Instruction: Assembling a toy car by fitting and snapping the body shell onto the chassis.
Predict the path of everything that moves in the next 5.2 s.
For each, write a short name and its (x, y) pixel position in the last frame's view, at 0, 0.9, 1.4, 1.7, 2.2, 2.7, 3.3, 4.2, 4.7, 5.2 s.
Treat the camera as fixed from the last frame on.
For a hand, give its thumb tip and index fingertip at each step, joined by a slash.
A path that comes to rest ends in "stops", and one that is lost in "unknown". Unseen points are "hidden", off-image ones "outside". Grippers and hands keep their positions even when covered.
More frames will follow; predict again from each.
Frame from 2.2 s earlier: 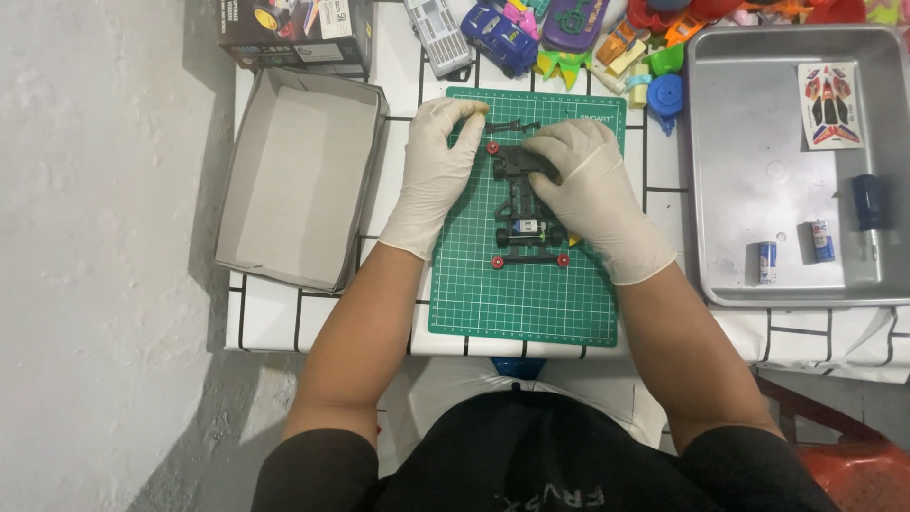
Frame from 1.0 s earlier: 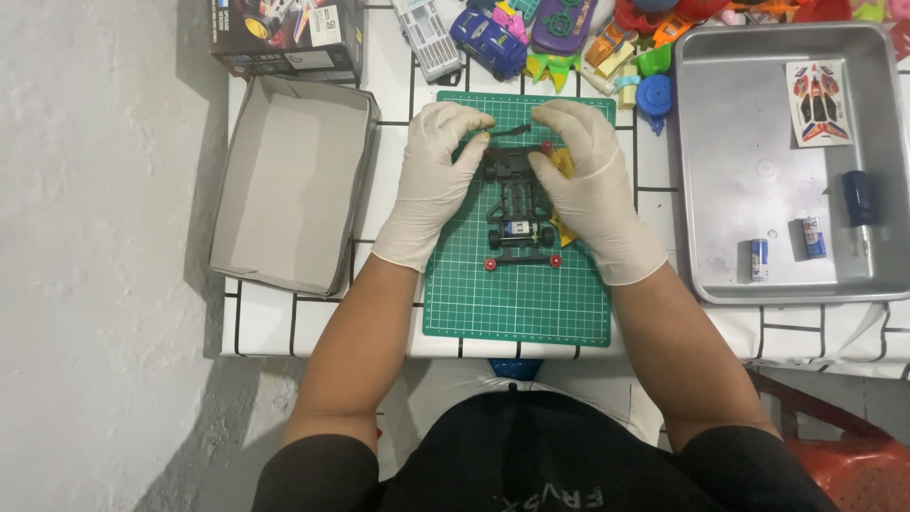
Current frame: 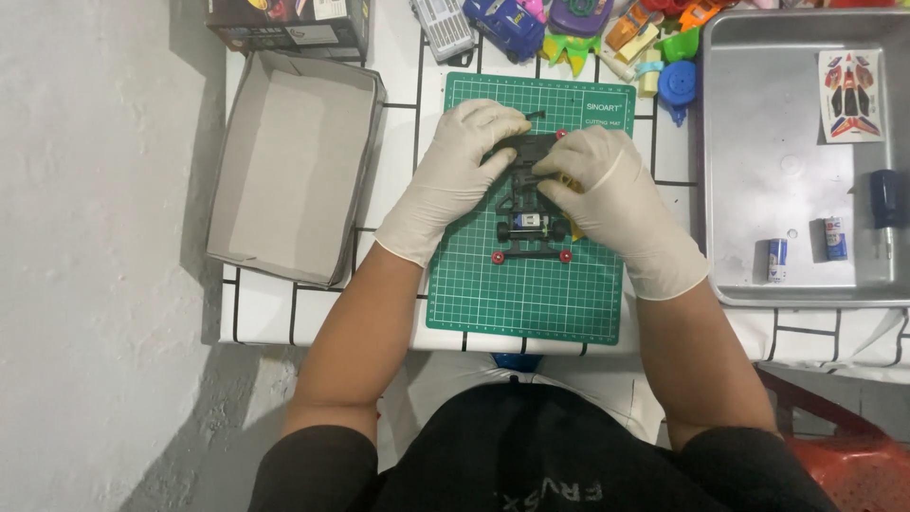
long black plastic retaining clip: (522, 165) (521, 172) (523, 173) (528, 178) (533, 170) (533, 171) (534, 173) (530, 179) (530, 181) hidden
left hand: (514, 150)/(529, 133) (516, 155)/(528, 152) (516, 156)/(527, 154) (530, 176)/(531, 157) (528, 183)/(532, 152) (526, 185)/(532, 153) (524, 186)/(531, 156) (525, 200)/(532, 150) stops
right hand: (542, 185)/(538, 174) (536, 190)/(534, 182) (538, 190)/(536, 184) (538, 191)/(537, 183) (557, 178)/(558, 165) (545, 183)/(543, 177) (546, 181)/(546, 182) (548, 196)/(547, 179) (547, 190)/(546, 171) (531, 183)/(533, 183)

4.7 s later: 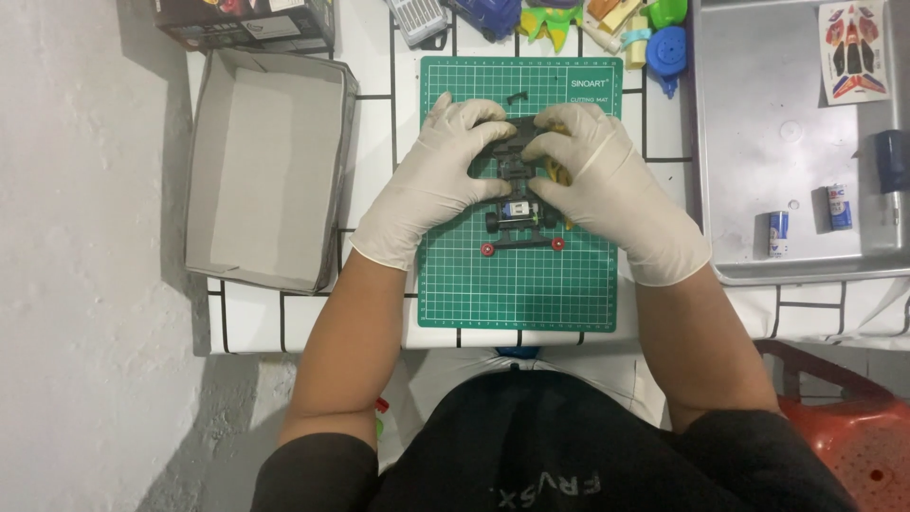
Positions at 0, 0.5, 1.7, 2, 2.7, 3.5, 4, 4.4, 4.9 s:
black toy car chassis with red rollers: (519, 183) (509, 187) (517, 180) (515, 182) (519, 187) (525, 183) (545, 179) (580, 171) (580, 171)
yellow car body shell: (560, 175) (560, 175) (560, 175) (560, 175) (560, 175) (560, 175) (604, 166) (642, 171) (577, 227)
long black plastic retaining clip: (516, 169) hidden (516, 166) (515, 167) (519, 169) (520, 167) (530, 166) (551, 168) hidden
left hand: (512, 192)/(514, 136) (517, 193)/(516, 131) (515, 199)/(522, 123) (509, 193)/(508, 104) (511, 191)/(519, 113) (518, 194)/(519, 109) (528, 198)/(527, 108) (564, 174)/(533, 90) (572, 233)/(569, 197)
right hand: (534, 177)/(531, 157) (517, 171)/(519, 170) (608, 122)/(588, 102) (609, 124)/(589, 100) (596, 115)/(581, 87) (604, 160)/(607, 87) (607, 223)/(595, 197) (622, 231)/(624, 213) (567, 276)/(571, 269)

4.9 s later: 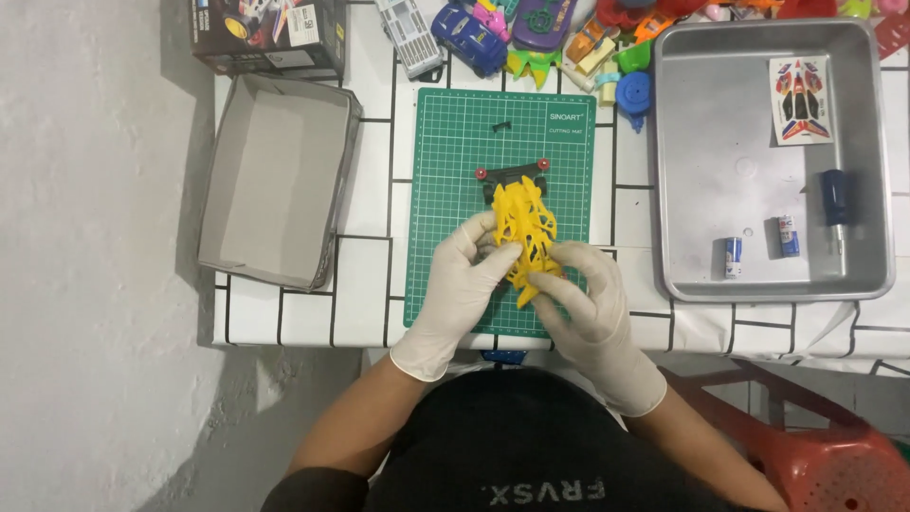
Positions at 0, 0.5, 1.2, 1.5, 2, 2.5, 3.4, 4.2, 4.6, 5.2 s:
black toy car chassis with red rollers: (513, 185) (513, 185) (521, 218) (522, 213) (519, 207) (518, 226) (523, 248) (508, 221) stops
yellow car body shell: (526, 238) (527, 250) (580, 213) (562, 201) (570, 217) (544, 243) (541, 249) (522, 210) (518, 208) (516, 203)
left hand: (531, 245)/(530, 214) (526, 251)/(522, 223) (511, 220)/(484, 220) (515, 221)/(498, 219) (505, 214)/(511, 195) (506, 227)/(523, 204) (503, 238)/(535, 214) (490, 199)/(519, 201) (479, 198)/(514, 199) (523, 209)/(512, 186)
right hand: (533, 285)/(533, 278) (536, 300)/(546, 265) (577, 259)/(601, 215) (567, 245)/(585, 205) (578, 259)/(598, 217) (548, 278)/(561, 265) (541, 298)/(559, 276) (540, 261)/(543, 222) (532, 255)/(537, 220) (529, 245)/(532, 216)

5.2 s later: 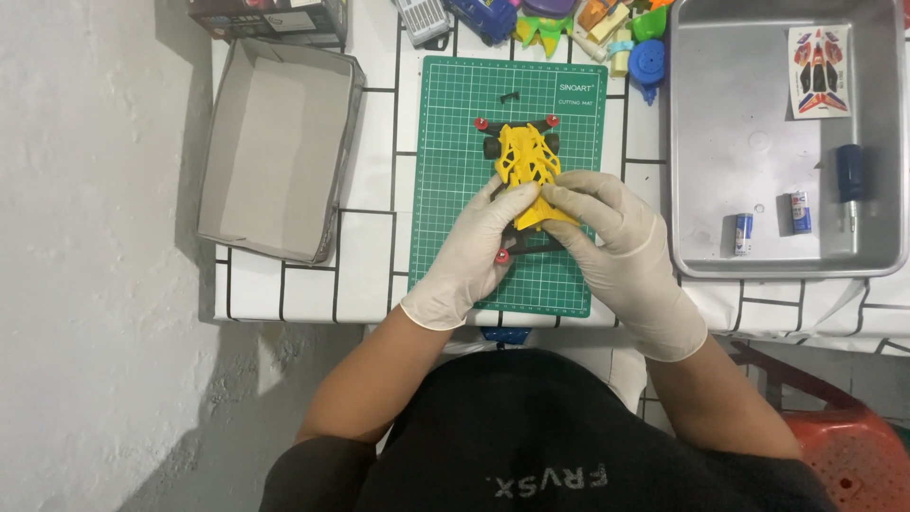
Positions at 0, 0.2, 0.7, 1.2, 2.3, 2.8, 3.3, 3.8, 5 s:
black toy car chassis with red rollers: (525, 188) (524, 192) (530, 194) (544, 219) (554, 233) (495, 190) (445, 81) stops
yellow car body shell: (530, 175) (531, 181) (534, 194) (547, 219) (557, 236) (497, 192) (447, 70) stops
small black body latch: (509, 97) (509, 97) (509, 97) (509, 97) (509, 97) (509, 97) (513, 96) (534, 101) (554, 111)
left hand: (538, 181)/(524, 160) (538, 184)/(530, 171) (547, 224)/(540, 183) (553, 265)/(547, 200) (577, 275)/(568, 233) (526, 217)/(513, 194) (459, 75)/(454, 66) (444, 69)/(448, 59) (446, 75)/(453, 67)
right hand: (544, 218)/(548, 188) (539, 221)/(543, 192) (575, 241)/(593, 179) (547, 281)/(560, 216) (591, 247)/(631, 175) (581, 203)/(620, 143) (527, 111)/(522, 87) (542, 107)/(535, 97) (560, 121)/(560, 111)

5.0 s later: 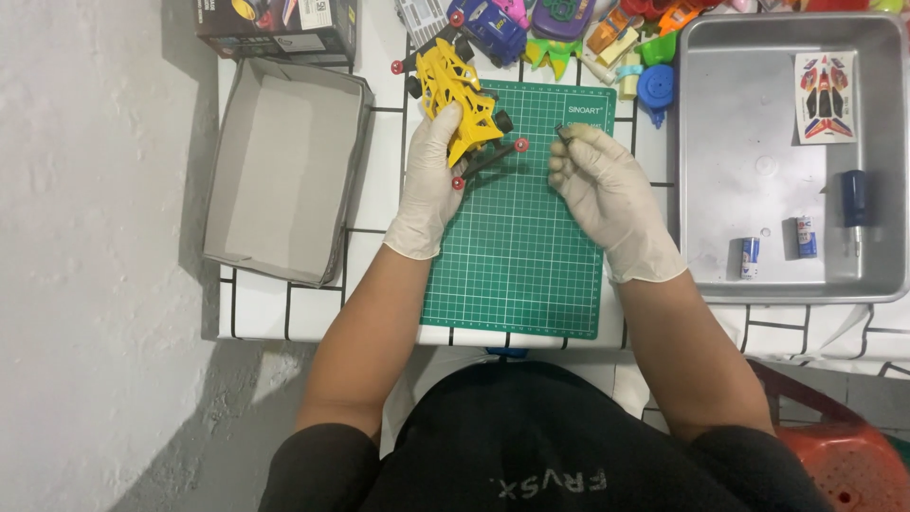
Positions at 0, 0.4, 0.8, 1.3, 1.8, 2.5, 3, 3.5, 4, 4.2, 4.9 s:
black toy car chassis with red rollers: (458, 107) (456, 106) (456, 108) (509, 161) (534, 191) (540, 203) (544, 206) (539, 205) (541, 208) (542, 208) (549, 217)
yellow car body shell: (456, 97) (456, 96) (456, 98) (510, 155) (535, 184) (544, 196) (547, 197) (541, 196) (545, 196) (546, 198) (552, 209)
small black body latch: (563, 135) (560, 135) (548, 148) (541, 228) (556, 256) hidden hidden hidden hidden hidden hidden
left hand: (457, 100)/(464, 91) (456, 101)/(463, 92) (460, 99)/(465, 93) (522, 148)/(521, 148) (550, 174)/(547, 178) (557, 186)/(553, 192) (558, 187)/(560, 193) (556, 183)/(555, 191) (555, 187)/(556, 192) (558, 191)/(558, 196) (565, 208)/(565, 204)
right hand: (570, 145)/(570, 135) (566, 146)/(565, 137) (552, 156)/(550, 148) (545, 227)/(549, 239) (549, 256)/(561, 259) (554, 260)/(558, 264) (554, 258)/(569, 267) (554, 229)/(569, 241) (555, 234)/(557, 243) (560, 245)/(560, 249) (558, 253)/(553, 269)

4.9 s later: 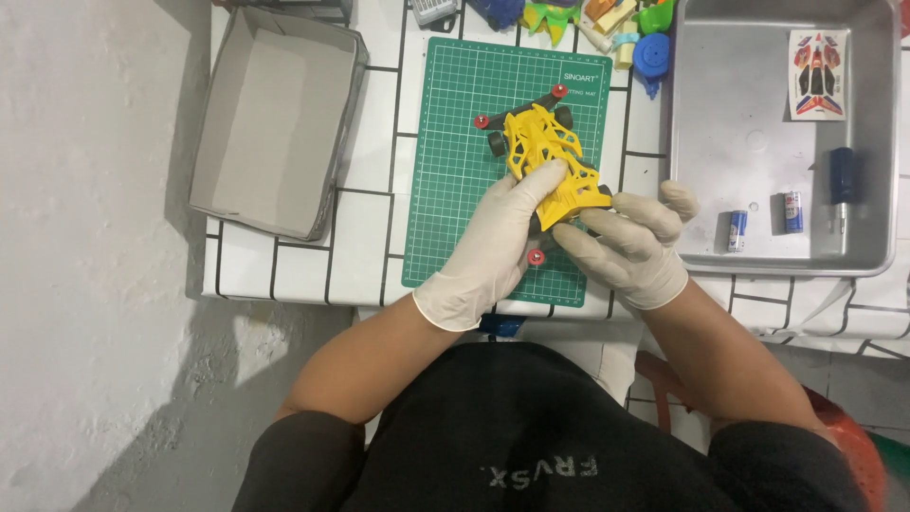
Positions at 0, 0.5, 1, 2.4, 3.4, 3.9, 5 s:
left hand: (566, 160)/(566, 163) (571, 165)/(563, 165) (573, 165)/(567, 164) (547, 126)/(554, 148) (544, 146)/(559, 165) stops
right hand: (557, 216)/(551, 230) (555, 223)/(552, 237) (557, 224)/(549, 240) (576, 210)/(607, 209) (573, 194)/(592, 195) stops

